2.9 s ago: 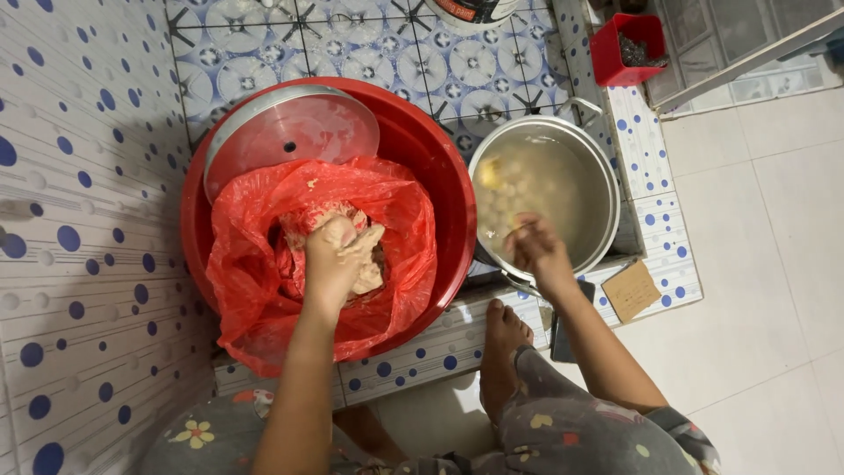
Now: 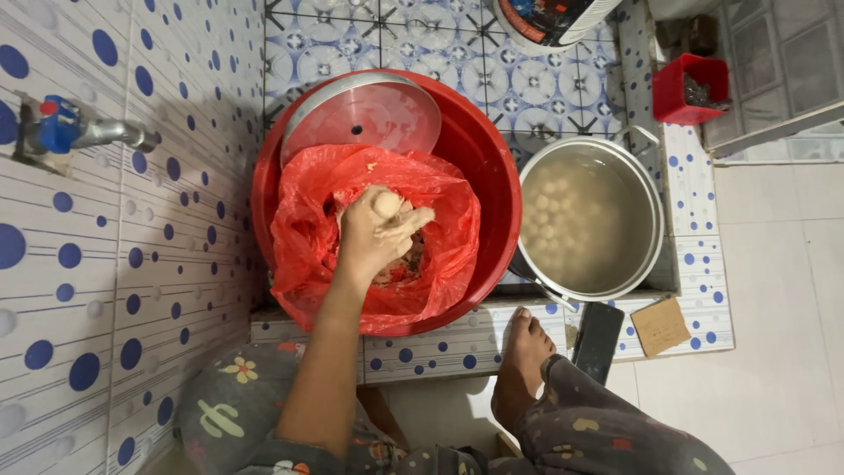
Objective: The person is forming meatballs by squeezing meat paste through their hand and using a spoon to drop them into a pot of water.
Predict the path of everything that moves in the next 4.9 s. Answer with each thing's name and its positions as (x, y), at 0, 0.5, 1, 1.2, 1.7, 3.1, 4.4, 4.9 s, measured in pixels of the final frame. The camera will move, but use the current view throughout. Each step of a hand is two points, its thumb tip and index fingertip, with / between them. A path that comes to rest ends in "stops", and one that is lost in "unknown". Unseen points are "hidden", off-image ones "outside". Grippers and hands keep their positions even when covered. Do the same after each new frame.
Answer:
gold metal spoon: hidden hidden hidden hidden hidden (441, 232) (475, 248) (458, 260)
lump of beige meat paste: (393, 218) (394, 223) (391, 214) (389, 219) (392, 214) (411, 231) (422, 234) (417, 227)
pale round meatball: hidden hidden hidden (383, 210) (391, 209) (410, 218) hidden hidden
left hand: (402, 206)/(386, 216) (422, 214)/(409, 223) (416, 225)/(402, 198) (425, 217)/(402, 228) (425, 218)/(412, 208) (433, 226)/(424, 220) (435, 201)/(420, 213) (449, 216)/(436, 214)

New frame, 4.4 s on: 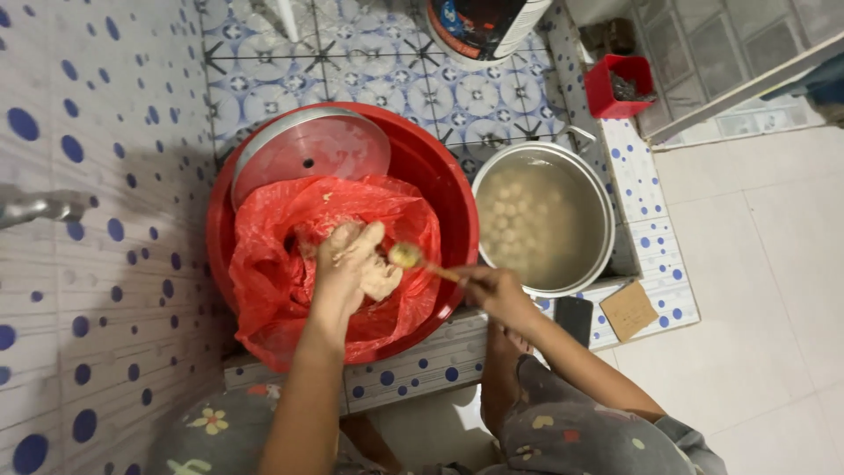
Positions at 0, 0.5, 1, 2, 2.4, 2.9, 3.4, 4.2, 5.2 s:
gold metal spoon: (427, 265) (410, 281) (513, 223) (504, 235) (498, 232) (497, 231) (494, 226) (389, 248) (511, 239)
lump of beige meat paste: (369, 261) (365, 255) (337, 246) (346, 247) (348, 253) (346, 252) (341, 248) (369, 273) (363, 255)
pale round meatball: hidden hidden hidden hidden hidden hidden (335, 238) (361, 252) hidden
left hand: (377, 226)/(364, 241) (394, 239)/(383, 238) (353, 243)/(338, 247) (357, 249)/(352, 246) (364, 245)/(358, 239) (366, 245)/(358, 228) (360, 239)/(354, 240) (392, 255)/(377, 265) (382, 258)/(373, 261)
right hand: (464, 284)/(454, 279) (442, 298)/(428, 287) (531, 251)/(525, 241) (528, 262)/(519, 248) (524, 261)/(514, 248) (524, 261)/(514, 249) (523, 257)/(512, 243) (441, 275)/(420, 263) (529, 266)/(523, 257)

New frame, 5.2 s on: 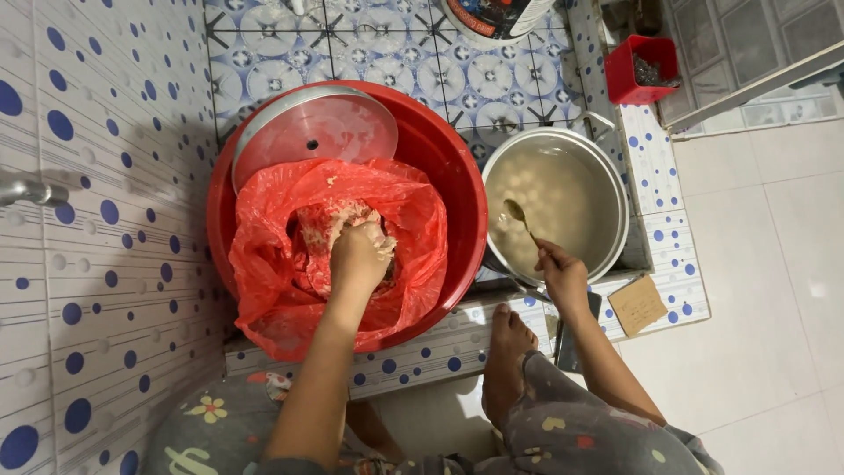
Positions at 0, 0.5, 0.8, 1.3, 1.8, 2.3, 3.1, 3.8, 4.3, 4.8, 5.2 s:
gold metal spoon: (525, 226) (432, 278) (441, 268) (431, 279) (436, 270) (437, 269) (452, 246) (403, 233) (470, 236) (525, 221) (424, 283)
lump of beige meat paste: (372, 237) (384, 239) (387, 231) (356, 230) (364, 236) (365, 232) (366, 240) (380, 253) (369, 245) (370, 241) (385, 242)
pale round meatball: hidden hidden hidden hidden hidden hidden hidden (372, 231) (453, 221) hidden hidden
left hand: (391, 241)/(382, 244) (396, 224)/(394, 219) (429, 240)/(417, 233) (379, 224)/(361, 212) (387, 223)/(382, 225) (366, 226)/(364, 229) (389, 228)/(382, 224) (402, 243)/(394, 232) (383, 248)/(379, 247) (384, 238)/(378, 243) (403, 251)/(404, 229)
right hand: (543, 255)/(536, 245) (465, 288)/(449, 280) (466, 278)/(453, 270) (464, 297)/(453, 287) (468, 289)/(457, 279) (471, 291)/(460, 280) (487, 276)/(476, 262) (455, 268)/(433, 252) (502, 264)/(494, 255) (542, 255)/(534, 241) (456, 291)/(442, 282)

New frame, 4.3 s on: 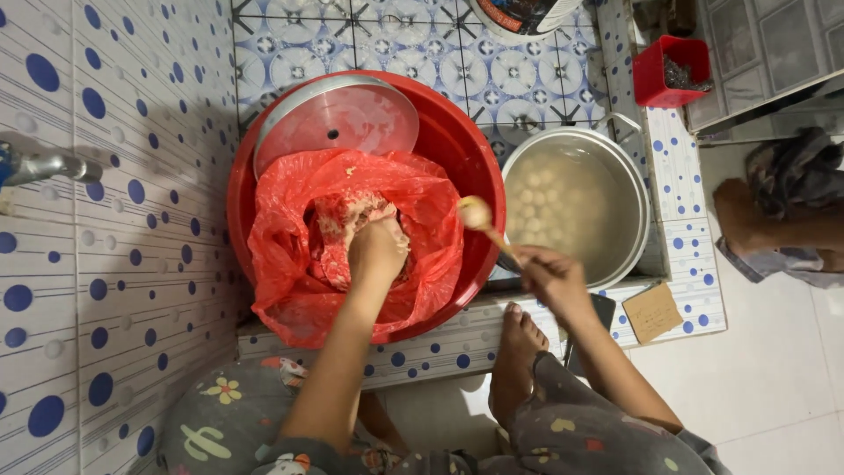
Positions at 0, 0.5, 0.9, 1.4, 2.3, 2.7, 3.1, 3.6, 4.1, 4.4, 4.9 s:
gold metal spoon: (491, 231) (546, 219) (442, 275) (442, 269) (479, 241) (479, 242) (476, 242) (478, 241) (466, 227) (445, 228) (454, 257)
lump of beige meat paste: (388, 235) (389, 231) (406, 231) (372, 222) (382, 223) (385, 229) (389, 227) (384, 224) (402, 236) (410, 247) (401, 248)
pale round meatball: hidden hidden hidden hidden hidden hidden hidden (379, 214) (400, 228) (404, 232) (432, 241)
left hand: (401, 239)/(397, 237) (404, 228)/(398, 232) (423, 241)/(425, 219) (368, 196)/(385, 222) (396, 211)/(405, 215) (416, 225)/(395, 234) (407, 219)/(407, 216) (415, 226)/(403, 221) (433, 241)/(417, 222) (434, 241)/(421, 234) (412, 254)/(411, 245)
right hand: (522, 260)/(514, 252) (562, 255)/(554, 241) (474, 284)/(460, 275) (486, 286)/(469, 277) (514, 272)/(505, 260) (513, 272)/(504, 261) (512, 271)/(503, 261) (514, 272)/(505, 260) (509, 265)/(491, 246) (493, 266)/(475, 249) (496, 277)/(485, 266)

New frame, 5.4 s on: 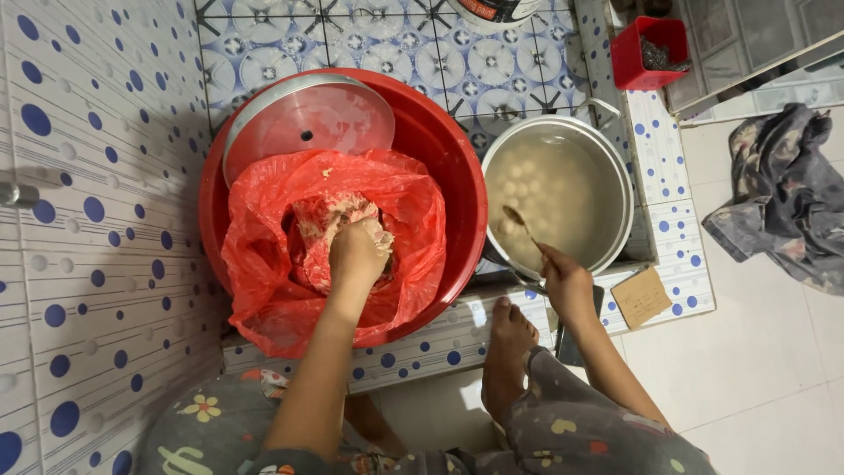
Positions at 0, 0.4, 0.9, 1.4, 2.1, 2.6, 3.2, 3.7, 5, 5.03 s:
gold metal spoon: (525, 228) (533, 223) (542, 227) (543, 225) (545, 223) (540, 221) (546, 223) (550, 221) (537, 222) (536, 221)
lump of beige meat paste: (373, 236) (364, 235) (339, 234) (336, 246) (343, 239) (349, 231) (348, 236) (344, 226) stops
left hand: (385, 237)/(382, 238) (384, 232)/(373, 232) (342, 257)/(340, 252) (319, 265)/(314, 260) (365, 263)/(359, 238) (368, 243)/(373, 252) (350, 255)/(343, 230) (343, 239)/(344, 216) (353, 224)/(345, 201) (353, 229)/(344, 205)
right hand: (547, 262)/(541, 248) (555, 257)/(548, 243) (565, 259)/(555, 247) (566, 257)/(557, 245) (567, 254)/(560, 243) (563, 254)/(557, 242) (568, 255)/(562, 244) (571, 253)/(566, 243) (563, 255)/(556, 242) (561, 255)/(554, 242)

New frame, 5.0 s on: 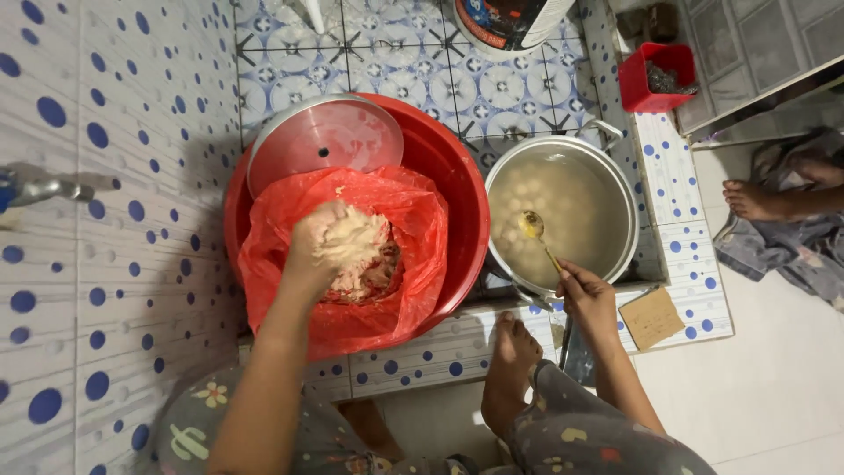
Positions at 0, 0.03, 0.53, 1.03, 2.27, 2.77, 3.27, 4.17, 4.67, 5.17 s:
gold metal spoon: (541, 241) (539, 241) (522, 249) (518, 243) (476, 230) (478, 233) (476, 234) (427, 232) (402, 249) (507, 234)
lump of beige meat paste: (348, 240) (345, 238) (368, 244) (350, 250) (367, 254) (368, 256) (373, 254) (382, 260) (386, 263) (379, 251)
pale round meatball: hidden hidden hidden hidden hidden hidden hidden (376, 246) (384, 241) (487, 215)
left hand: (359, 239)/(352, 218) (358, 245)/(350, 221) (401, 248)/(372, 239) (361, 233)/(353, 214) (358, 226)/(355, 225) (386, 243)/(378, 249) (386, 248)/(382, 232) (408, 251)/(391, 242) (399, 241)/(396, 243) (391, 251)/(391, 249)
right hand: (566, 274)/(559, 261) (564, 274)/(557, 261) (548, 281)/(541, 267) (544, 276)/(538, 261) (509, 270)/(499, 252) (511, 272)/(502, 253) (509, 272)/(500, 254) (471, 265)/(457, 250) (444, 277)/(428, 265) (529, 260)/(525, 248)

